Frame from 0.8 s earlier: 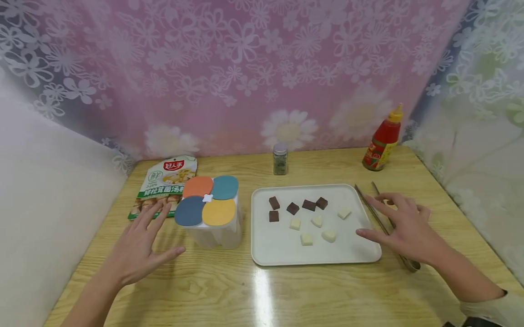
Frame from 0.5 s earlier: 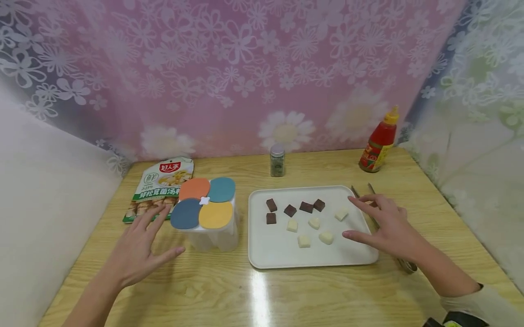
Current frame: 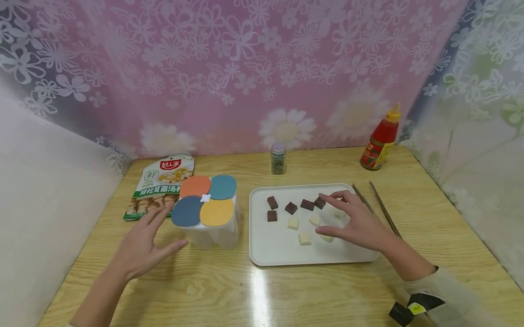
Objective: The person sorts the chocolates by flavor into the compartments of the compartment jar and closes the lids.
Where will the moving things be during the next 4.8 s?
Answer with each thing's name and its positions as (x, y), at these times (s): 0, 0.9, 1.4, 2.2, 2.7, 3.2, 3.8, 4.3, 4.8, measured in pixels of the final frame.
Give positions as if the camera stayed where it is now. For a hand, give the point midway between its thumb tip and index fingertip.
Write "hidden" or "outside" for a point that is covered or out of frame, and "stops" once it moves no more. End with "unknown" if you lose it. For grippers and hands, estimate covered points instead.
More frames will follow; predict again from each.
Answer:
yellow flip lid: (217, 213) (217, 213) (217, 213) (213, 216) (212, 216) (210, 217) (211, 216) (211, 216) (206, 199)
left hand: (187, 221) (195, 225) (201, 223) (192, 210) (195, 211) (200, 204) (206, 214) (206, 211) (200, 201)
right hand: (324, 212) (266, 207) (244, 205) (241, 199) (236, 201) (230, 204) (229, 204) (228, 203) (228, 199)

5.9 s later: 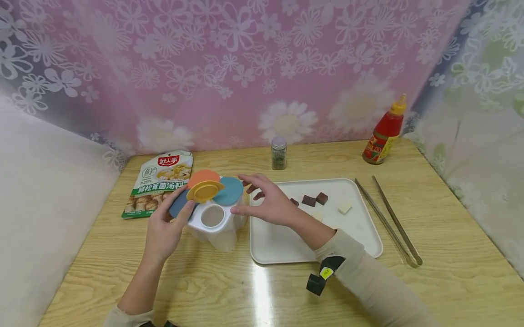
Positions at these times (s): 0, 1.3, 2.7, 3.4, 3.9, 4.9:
metal tongs: (389, 223) (389, 223) (389, 223) (388, 221) (386, 217) (373, 216)
right hand: (240, 191) (294, 199) (365, 206) (387, 210) (389, 214) (384, 222)

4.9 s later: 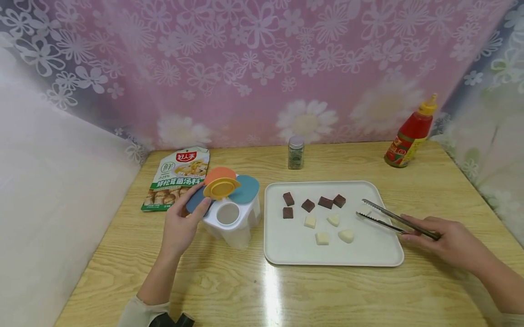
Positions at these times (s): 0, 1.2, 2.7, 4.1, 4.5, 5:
metal tongs: (395, 222) (387, 214) (293, 209) (277, 208) (300, 209) (329, 214)
white chocolate piece: (363, 211) (358, 202) (262, 200) hidden hidden hidden
right hand: (407, 228) (399, 224) (308, 218) (293, 223) (314, 217) (342, 222)

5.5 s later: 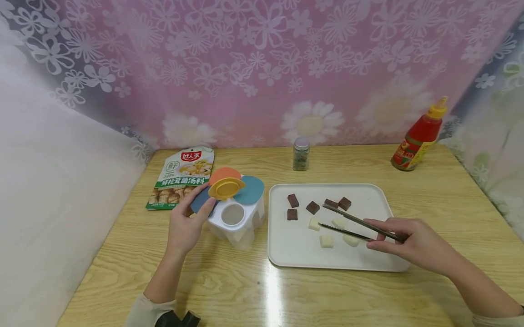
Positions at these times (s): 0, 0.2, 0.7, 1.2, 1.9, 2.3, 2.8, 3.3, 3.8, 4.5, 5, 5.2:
metal tongs: (359, 228) (367, 234) (378, 245) (377, 244) (375, 240) (368, 232) (342, 218) (308, 210) (269, 211) (264, 211) (280, 212) (291, 213)
white chocolate piece: (351, 240) (351, 240) (351, 240) (351, 238) (348, 233) (341, 223) (315, 210) (283, 203) (243, 208) hidden hidden hidden
right hand: (372, 235) (379, 241) (389, 250) (387, 249) (388, 246) (381, 238) (354, 224) (323, 217) (286, 219) (280, 218) (296, 219) (304, 222)

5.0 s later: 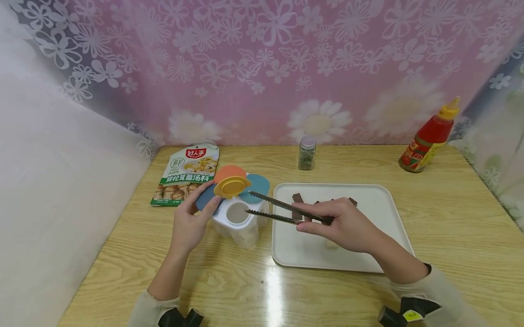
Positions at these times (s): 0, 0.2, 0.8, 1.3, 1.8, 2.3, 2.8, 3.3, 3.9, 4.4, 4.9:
metal tongs: (287, 212) (297, 213) (324, 228) (345, 234) (356, 244) (357, 246) (360, 245) (358, 244) (350, 237) (339, 228) (302, 211)
white chocolate piece: (331, 244) (331, 244) (331, 244) (331, 244) (331, 244) (331, 244) (332, 239) (329, 235) (321, 229) (310, 218) (275, 204)
right hand: (302, 219) (311, 222) (337, 236) (357, 241) (367, 249) (368, 251) (368, 249) (367, 248) (361, 243) (353, 235) (317, 217)

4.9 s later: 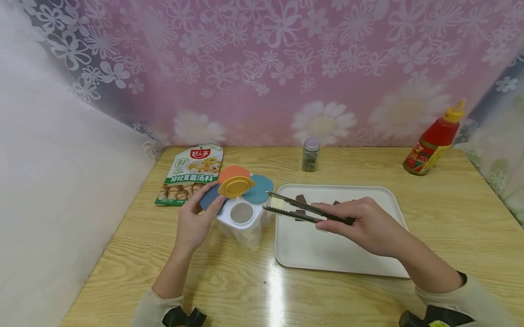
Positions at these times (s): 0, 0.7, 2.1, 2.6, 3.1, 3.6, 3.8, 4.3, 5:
metal tongs: (305, 212) (267, 208) (324, 218) (343, 223) stops
white chocolate piece: (278, 204) (242, 213) hidden hidden hidden hidden hidden hidden hidden
right hand: (321, 218) (282, 214) (335, 224) (352, 229) stops

